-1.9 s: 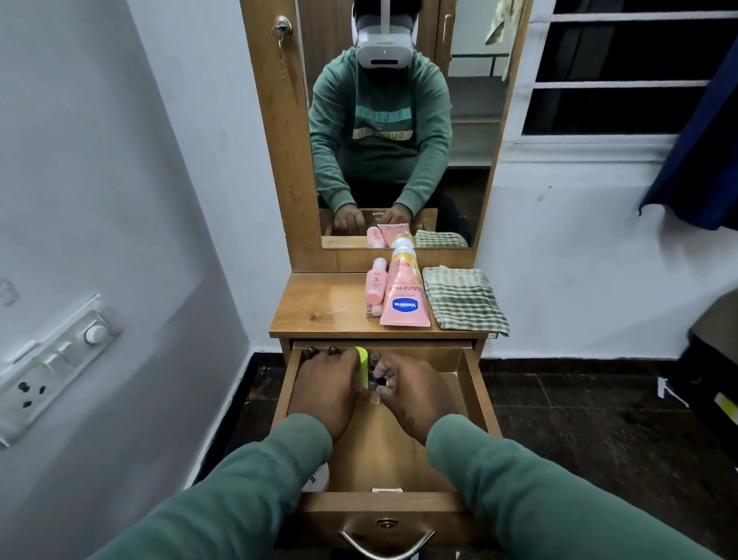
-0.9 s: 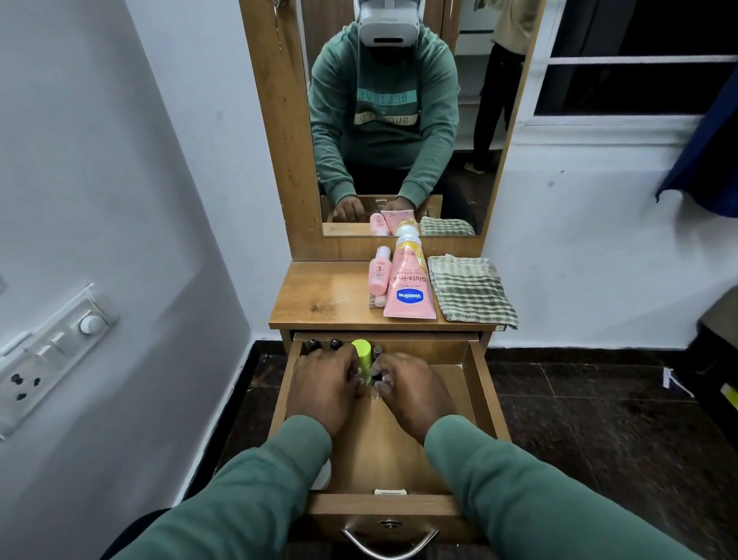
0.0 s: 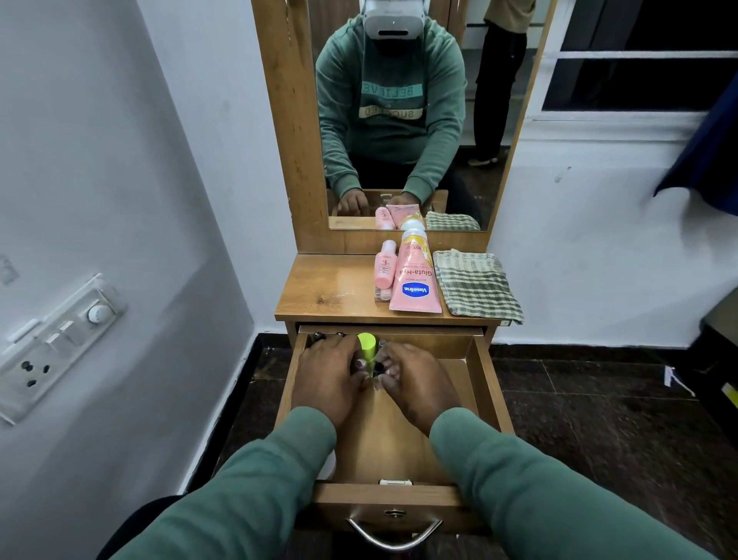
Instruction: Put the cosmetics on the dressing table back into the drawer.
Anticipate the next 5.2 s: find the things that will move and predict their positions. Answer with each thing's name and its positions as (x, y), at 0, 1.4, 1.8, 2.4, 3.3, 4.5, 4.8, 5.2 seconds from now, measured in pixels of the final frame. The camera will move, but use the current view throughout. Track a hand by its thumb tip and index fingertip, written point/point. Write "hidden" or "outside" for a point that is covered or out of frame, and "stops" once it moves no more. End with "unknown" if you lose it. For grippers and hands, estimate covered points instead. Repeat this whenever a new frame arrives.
pink Vaseline lotion tube: (415, 271) (415, 271) (419, 269) (443, 354) (462, 401) (468, 412) stops
left hand: (364, 372)/(358, 358) (390, 288)/(376, 287) (407, 291)/(398, 285) (434, 401)/(421, 350) (446, 423)/(446, 405) (437, 358)/(448, 360) (366, 265)/(359, 257) (382, 264)/(380, 263)
right hand: (381, 378)/(376, 361) (421, 290)/(424, 285) (434, 292)/(441, 281) (459, 390)/(466, 371) (446, 434)/(457, 417) (446, 350)/(448, 365) (412, 271)/(407, 262) (396, 271)/(392, 264)

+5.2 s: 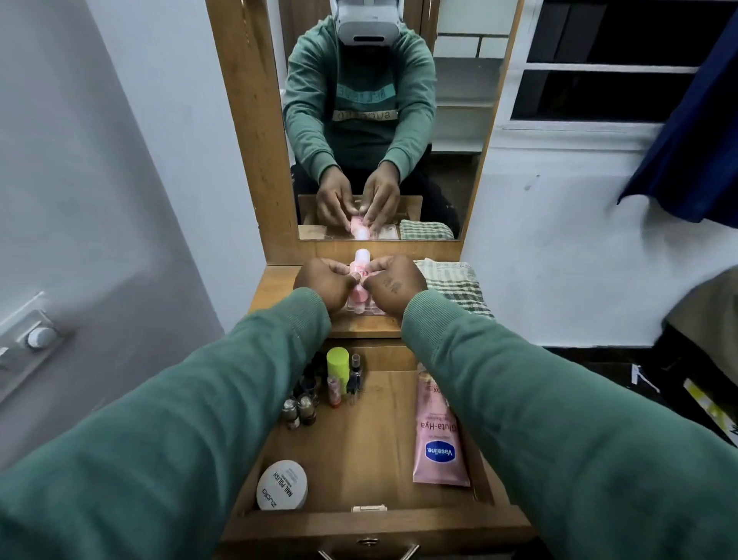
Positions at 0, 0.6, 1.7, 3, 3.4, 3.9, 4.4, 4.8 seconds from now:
small pink bottle: (360, 277) (411, 351) (403, 395) (403, 406) stops
clear plastic case of pale pink nails: (367, 304) (367, 304) (367, 304) (378, 288) (377, 294) (361, 366) (365, 445) (362, 459)
left hand: (354, 276)/(352, 275) (410, 373)/(398, 362) (391, 420)/(399, 414) (354, 294)/(341, 292) (358, 311)/(346, 305) (327, 390)/(325, 376) (337, 468)/(325, 459) (336, 475)/(320, 480)
right hand: (367, 283)/(364, 276) (423, 368)/(416, 356) (405, 421)/(396, 405) (411, 285)/(407, 283) (414, 298)/(411, 284) (398, 376)/(398, 344) (397, 447)/(396, 419) (389, 452)/(386, 436)

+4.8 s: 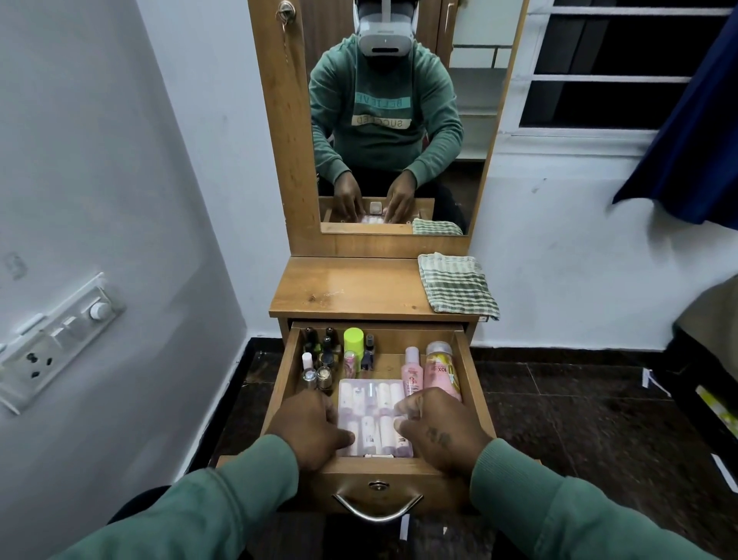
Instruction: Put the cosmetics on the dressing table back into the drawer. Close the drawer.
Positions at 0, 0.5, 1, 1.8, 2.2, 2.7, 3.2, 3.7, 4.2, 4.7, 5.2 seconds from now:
wooden drawer with metal handle: (377, 418) (377, 418) (377, 418) (377, 418) (379, 419) (379, 415) (377, 397) (377, 372) (379, 353) (379, 343) (378, 341)
left hand: (352, 434)/(338, 437) (357, 442)/(340, 441) (362, 438)/(335, 436) (379, 536)/(378, 520) outside/(373, 554) (360, 550)/(370, 542) (365, 519)/(373, 508) (361, 474)/(373, 456) (363, 420)/(373, 411) (363, 372)/(370, 367) (361, 363)/(367, 361)
right hand: (398, 415)/(397, 404) (391, 415)/(390, 405) (384, 419)/(385, 409) (399, 516)/(385, 500) (395, 537)/(388, 533) (394, 541)/(391, 538) (390, 506)/(387, 507) (391, 457)/(391, 458) (390, 403)/(388, 410) (392, 365)/(382, 369) (389, 359)/(384, 361)

